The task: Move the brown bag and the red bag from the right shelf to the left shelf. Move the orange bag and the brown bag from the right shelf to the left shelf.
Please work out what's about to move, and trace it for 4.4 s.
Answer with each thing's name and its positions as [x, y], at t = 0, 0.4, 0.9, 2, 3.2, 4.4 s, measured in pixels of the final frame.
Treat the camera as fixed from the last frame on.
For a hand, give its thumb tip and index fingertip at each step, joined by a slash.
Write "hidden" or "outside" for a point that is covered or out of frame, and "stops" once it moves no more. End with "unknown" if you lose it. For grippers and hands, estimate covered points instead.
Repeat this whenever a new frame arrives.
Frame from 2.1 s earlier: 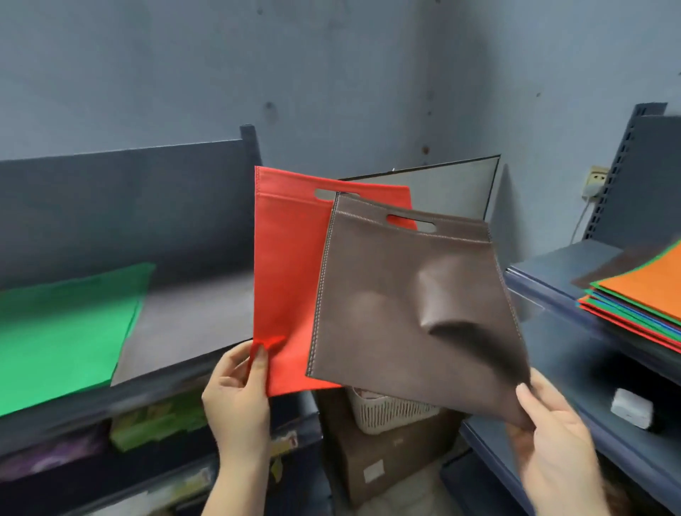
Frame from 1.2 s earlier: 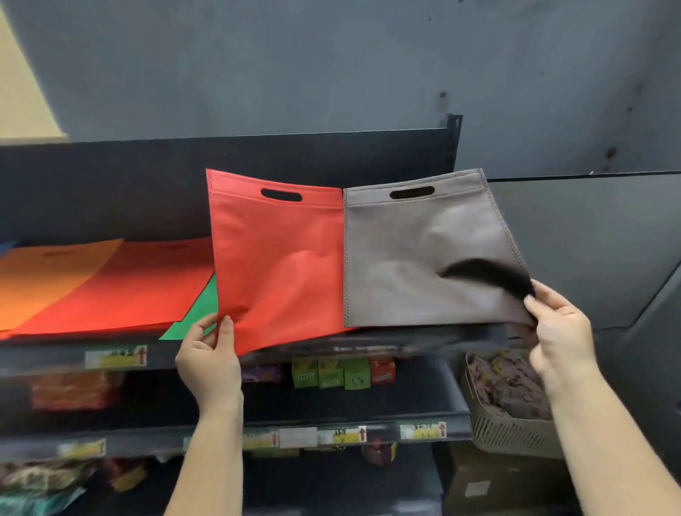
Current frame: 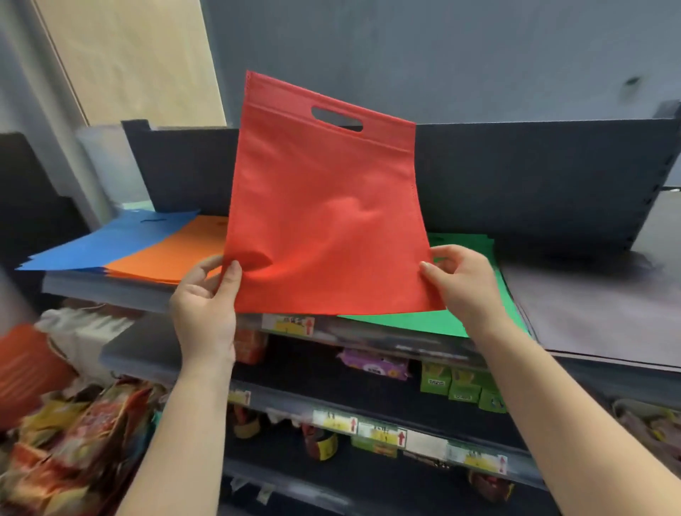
red non-woven bag: [328, 213] [286, 228] [301, 262] stops
left hand: [231, 259]/[232, 254] [223, 249]/[219, 243] [277, 249]/[273, 236] outside unknown
right hand: [419, 265]/[421, 255] [356, 251]/[357, 244] [363, 252]/[380, 243] outside unknown

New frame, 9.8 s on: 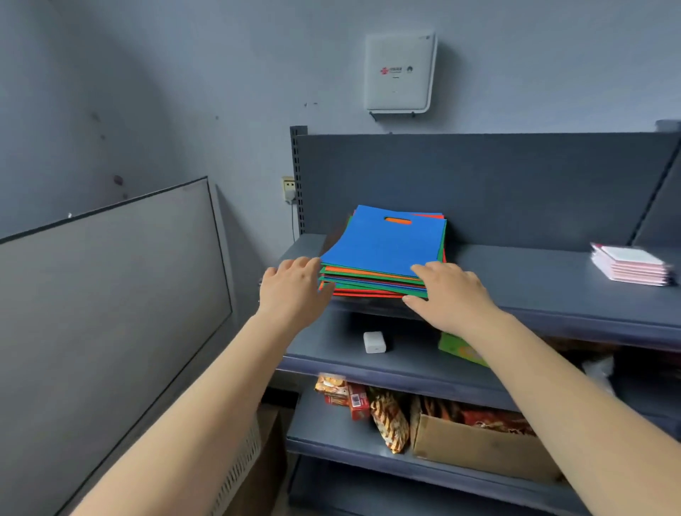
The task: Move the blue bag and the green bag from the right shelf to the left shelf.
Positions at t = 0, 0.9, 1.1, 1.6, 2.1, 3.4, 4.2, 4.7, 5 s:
blue non-woven bag: [387, 241] [401, 241] [410, 238] [416, 237] [377, 234] hidden hidden hidden hidden
green non-woven bag: hidden [351, 229] [351, 229] [344, 251] [277, 248] hidden hidden hidden hidden
left hand: [332, 279]/[318, 260] [385, 266]/[382, 262] [365, 259]/[358, 255] [307, 250]/[308, 250] [249, 302]/[248, 297] unknown
right hand: [399, 291]/[411, 264] [445, 267]/[455, 272] [466, 257]/[468, 260] [481, 263]/[471, 253] [450, 281]/[446, 269] outside unknown

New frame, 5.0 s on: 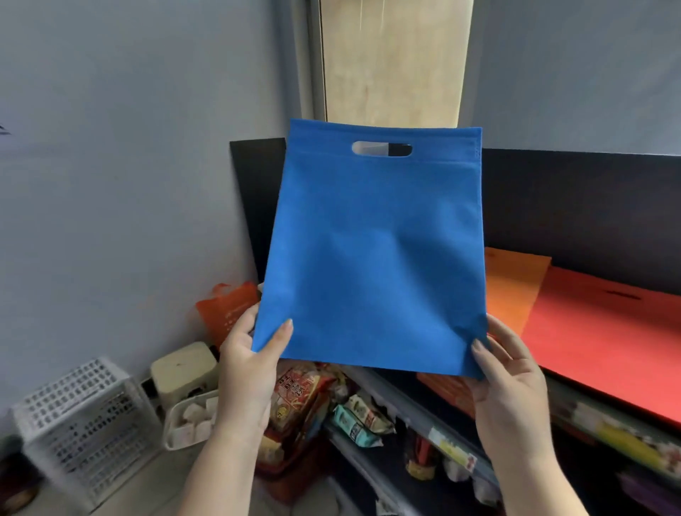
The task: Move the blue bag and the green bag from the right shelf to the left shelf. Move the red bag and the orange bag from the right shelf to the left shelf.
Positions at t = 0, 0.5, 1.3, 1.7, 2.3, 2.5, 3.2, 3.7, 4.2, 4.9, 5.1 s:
blue non-woven bag: [378, 250] [334, 215] [372, 256] [380, 247] stops
left hand: [288, 316]/[286, 295] [267, 251]/[262, 241] [317, 246]/[312, 238] [352, 234]/[356, 222] [557, 284]/[563, 254] outside unknown
right hand: [472, 341]/[478, 315] [378, 266]/[379, 254] [388, 266]/[400, 258] [390, 250]/[411, 238] [630, 344]/outside outside unknown

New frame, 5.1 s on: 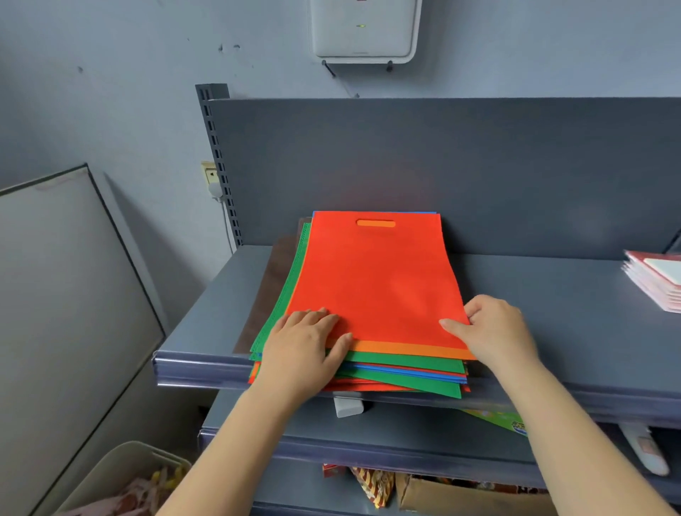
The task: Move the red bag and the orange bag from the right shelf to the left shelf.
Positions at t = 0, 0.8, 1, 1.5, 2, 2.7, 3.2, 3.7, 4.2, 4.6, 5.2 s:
red non-woven bag: [375, 279] [421, 264] [414, 268] [341, 326] outside hidden hidden hidden hidden hidden hidden
orange non-woven bag: [399, 349] [310, 291] [291, 295] [124, 380] hidden hidden hidden hidden hidden hidden hidden
left hand: [349, 329]/[341, 305] [261, 306]/[253, 302] [228, 306]/[240, 308] outside unknown
right hand: [440, 317]/[462, 324] [512, 302]/[504, 284] [510, 309]/[505, 288] [476, 384]/[468, 356] outside unknown

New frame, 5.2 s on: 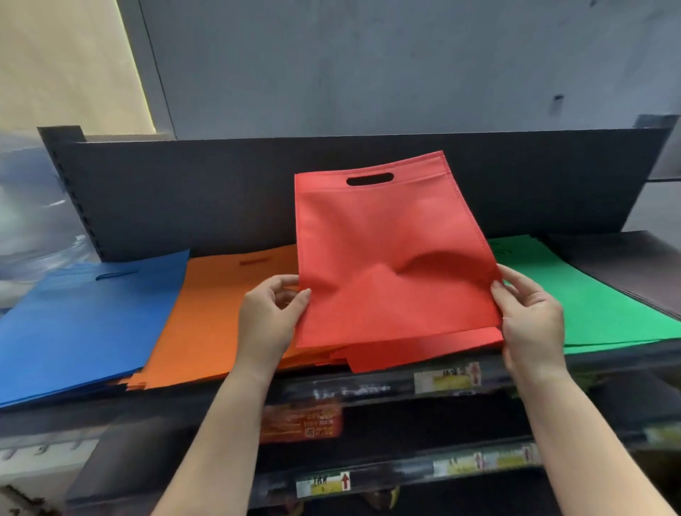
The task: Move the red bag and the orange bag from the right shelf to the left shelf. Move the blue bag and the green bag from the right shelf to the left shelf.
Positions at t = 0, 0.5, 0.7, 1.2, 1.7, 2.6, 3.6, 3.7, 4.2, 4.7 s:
red non-woven bag: [392, 257] [403, 299] [403, 299] [403, 299] hidden hidden hidden hidden hidden hidden
left hand: [310, 289]/[307, 281] [353, 301]/[335, 286] [428, 274]/[404, 255] outside outside outside outside outside outside outside
right hand: [490, 280]/[487, 264] [505, 296]/[510, 276] [555, 286]/[560, 258] outside outside outside outside outside outside outside

